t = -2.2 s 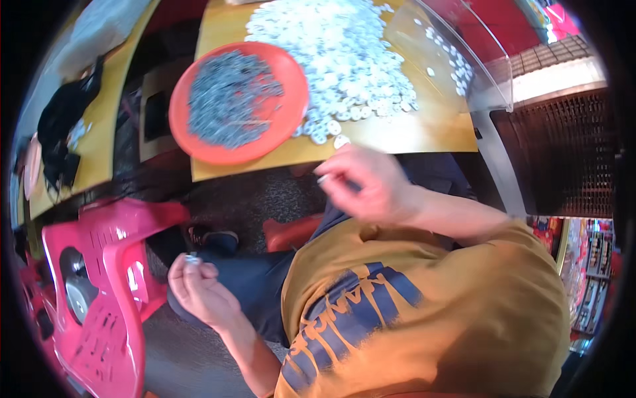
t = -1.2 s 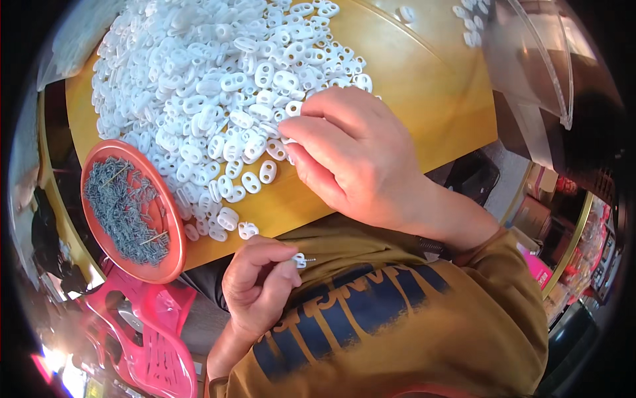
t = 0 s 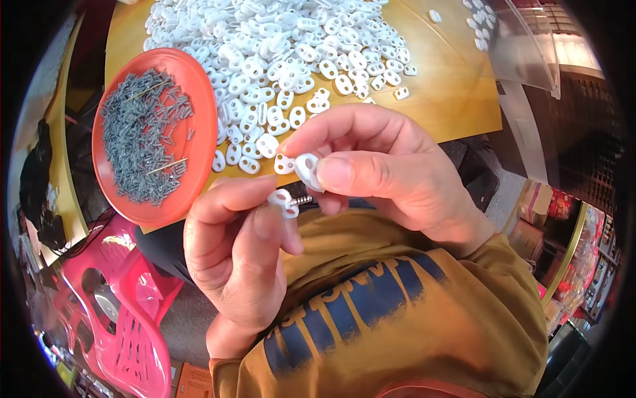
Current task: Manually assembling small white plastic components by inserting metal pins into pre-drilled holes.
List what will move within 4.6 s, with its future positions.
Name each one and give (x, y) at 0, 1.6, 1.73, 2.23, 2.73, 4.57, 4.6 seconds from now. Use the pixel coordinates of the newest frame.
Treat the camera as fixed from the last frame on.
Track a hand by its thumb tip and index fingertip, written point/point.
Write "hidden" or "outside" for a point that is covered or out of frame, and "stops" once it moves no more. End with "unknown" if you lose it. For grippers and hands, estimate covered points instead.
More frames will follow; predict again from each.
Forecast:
white plastic cord-lock plunger: (283, 203) (295, 206) (294, 207) (304, 222) (310, 225) stops
white oval two-hole housing: (309, 171) (292, 191) (300, 196) (306, 210) (309, 213) (314, 218) (314, 218)
left hand: (262, 214)/(256, 180) (290, 224)/(273, 165) (292, 223)/(276, 161) (297, 242)/(278, 198) (304, 245)/(283, 202) (309, 249)/(289, 203) (310, 251)/(289, 205)
right hand: (331, 168)/(290, 147) (318, 190)/(300, 176) (322, 214)/(300, 190) (326, 237)/(296, 206) (328, 245)/(295, 209) (330, 241)/(302, 213) (331, 242)/(303, 214)

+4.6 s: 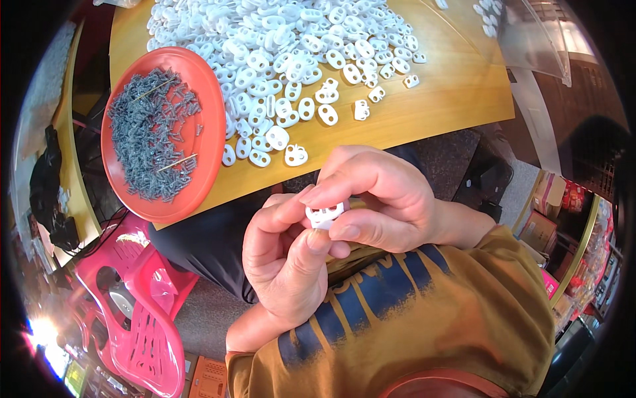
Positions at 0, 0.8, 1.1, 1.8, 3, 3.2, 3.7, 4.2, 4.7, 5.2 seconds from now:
white plastic cord-lock plunger: (323, 218) (314, 214) (326, 220) (352, 233) hidden hidden hidden hidden hidden hidden
white oval two-hole housing: (324, 209) (315, 206) (325, 209) (352, 227) hidden hidden hidden hidden hidden hidden
white plastic cord-lock plunger: (377, 95) (377, 95) (377, 95) (377, 95) (377, 95) (377, 95) (380, 78) (390, 120) (327, 154) (299, 192)
left hand: (320, 242)/(298, 196) (310, 233)/(295, 197) (312, 252)/(296, 201) (339, 246)/(330, 215) (264, 88)/(274, 60) (263, 195)/(263, 178) (304, 194)/(303, 169) (318, 198)/(320, 177) (325, 201)/(321, 175) (309, 215)/(297, 191)
right hand: (341, 233)/(312, 205) (334, 227)/(307, 194) (337, 245)/(311, 196) (358, 249)/(349, 223) (423, 84)/(428, 67) (421, 81)/(424, 66) (392, 116)/(382, 99) (407, 145)/(403, 134) (364, 171)/(361, 156) (328, 197)/(313, 186)

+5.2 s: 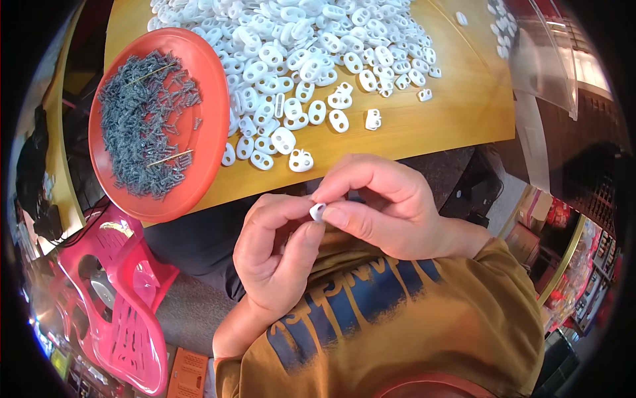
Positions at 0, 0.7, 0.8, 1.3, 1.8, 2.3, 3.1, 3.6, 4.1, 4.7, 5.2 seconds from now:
white plastic cord-lock plunger: (317, 211) (285, 225) (275, 224) (257, 244) (250, 237) (244, 231) (181, 237) (207, 235) (209, 234) stops
small metal spring: hidden hidden hidden hidden hidden hidden (184, 209) (206, 226) (209, 231) (213, 230) hidden
left hand: (313, 226)/(303, 201) (275, 229)/(284, 213) (270, 234)/(277, 215) (258, 247)/(255, 234) unknown
right hand: (338, 212)/(324, 200) (310, 230)/(296, 229) (303, 231)/(288, 230) (221, 132)/(210, 127) (203, 116)/(198, 111) (190, 105)/(190, 100) (198, 201)/(181, 192) (223, 216)/(216, 214) (225, 225)/(210, 223) (232, 223)/(215, 224) (225, 228)/(207, 235)

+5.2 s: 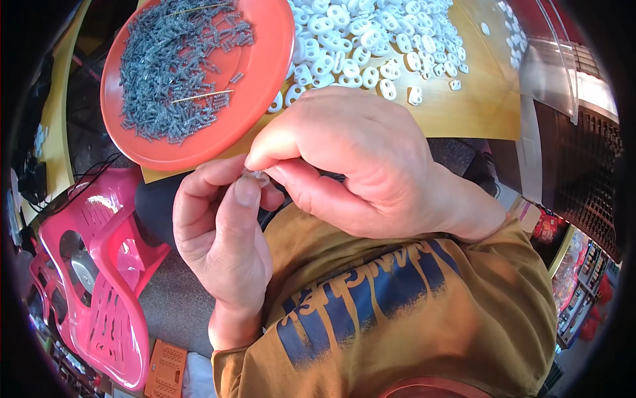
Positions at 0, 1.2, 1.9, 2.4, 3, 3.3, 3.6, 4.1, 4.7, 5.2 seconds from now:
white plastic cord-lock plunger: (255, 177) (253, 168) (308, 140) (327, 136) (342, 138) (347, 137) (361, 133) (342, 127) (354, 139) (354, 137)
small metal spring: hidden hidden (315, 138) (335, 135) (351, 135) (356, 136) (371, 132) (353, 125) (363, 137) (364, 134)
white oval two-hole housing: (450, 70) (450, 70) (450, 70) (446, 58) (465, 41) (469, 56) (445, 80) (402, 106) (397, 113) (388, 118)
left hand: (240, 184)/(230, 161) (245, 175)/(243, 153) (301, 141)/(294, 125) (318, 132)/(310, 115) (334, 140)/(322, 121) (339, 139)/(327, 119) (351, 134)/(339, 109) (331, 129)/(323, 106) (342, 142)/(330, 122) (344, 142)/(331, 114)
right hand: (277, 167)/(263, 163) (290, 175)/(283, 160) (456, 83)/(466, 81) (450, 69)/(458, 71) (465, 49)/(470, 41) (481, 66)/(458, 38) (458, 78)/(436, 66) (416, 119)/(391, 104) (403, 146)/(392, 108) (387, 152)/(390, 106)

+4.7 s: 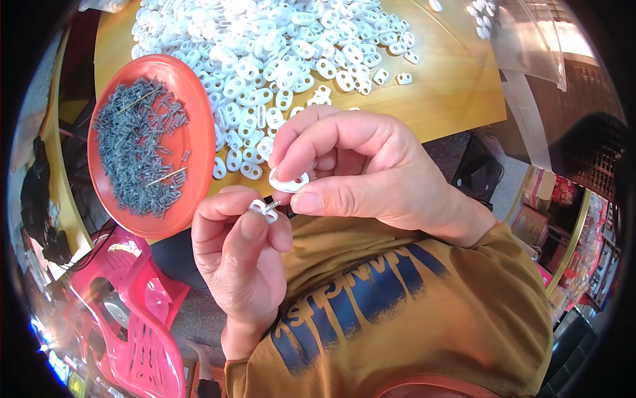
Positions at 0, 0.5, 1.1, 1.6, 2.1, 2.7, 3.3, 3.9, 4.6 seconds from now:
white plastic cord-lock plunger: (263, 210) (264, 207) (266, 206) (272, 210) (277, 214) (281, 214) (283, 211) (287, 221) (283, 223)
white oval two-hole housing: (288, 181) (283, 187) (287, 194) (281, 189) (285, 195) (281, 198) (284, 198) (287, 207) (282, 212)
left hand: (249, 219)/(241, 199) (252, 218)/(241, 192) (254, 218)/(240, 192) (261, 221)/(253, 196) (268, 221)/(258, 203) (265, 225)/(257, 189) (272, 224)/(259, 174) (281, 240)/(259, 197) (280, 240)/(260, 214)
right hand: (306, 207)/(285, 176) (300, 210)/(279, 177) (298, 205)/(281, 190) (304, 210)/(293, 199) (312, 208)/(294, 198) (314, 207)/(293, 200) (308, 223)/(290, 197) (310, 228)/(296, 208) (311, 225)/(297, 214)

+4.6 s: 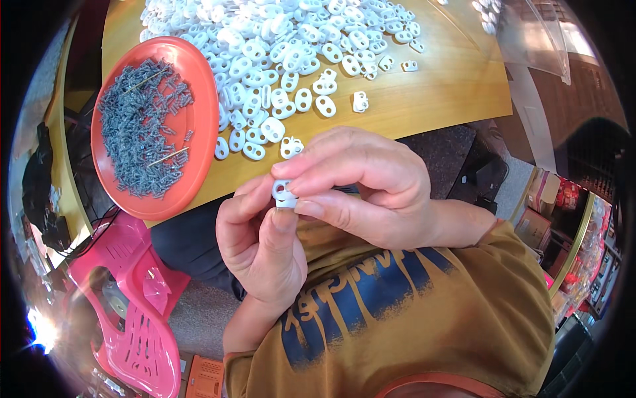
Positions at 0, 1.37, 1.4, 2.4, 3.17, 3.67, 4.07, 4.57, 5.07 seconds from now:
white plastic cord-lock plunger: (285, 201) (281, 209) (280, 208) (281, 205) (281, 205) (284, 191) outside hidden hidden
white oval two-hole housing: (284, 190) (281, 198) (280, 198) (281, 197) (282, 196) (286, 186) outside hidden hidden
white plastic cord-lock plunger: (417, 47) (417, 47) (417, 47) (417, 47) (417, 47) (417, 47) (417, 47) (417, 47) (435, 41)
left hand: (282, 219)/(261, 191) (277, 231)/(252, 203) (276, 231)/(251, 203) (278, 227)/(256, 199) (271, 229)/(252, 194) (269, 208)/(251, 185) outside (331, 52)/(339, 21) (318, 200)/(327, 183)
right hand: (314, 205)/(300, 190) (299, 216)/(290, 200) (299, 215)/(289, 199) (300, 216)/(283, 190) (298, 212)/(280, 182) (311, 200)/(297, 166) (400, 120)/(404, 99) (444, 90)/(452, 75) (418, 57)/(423, 52)

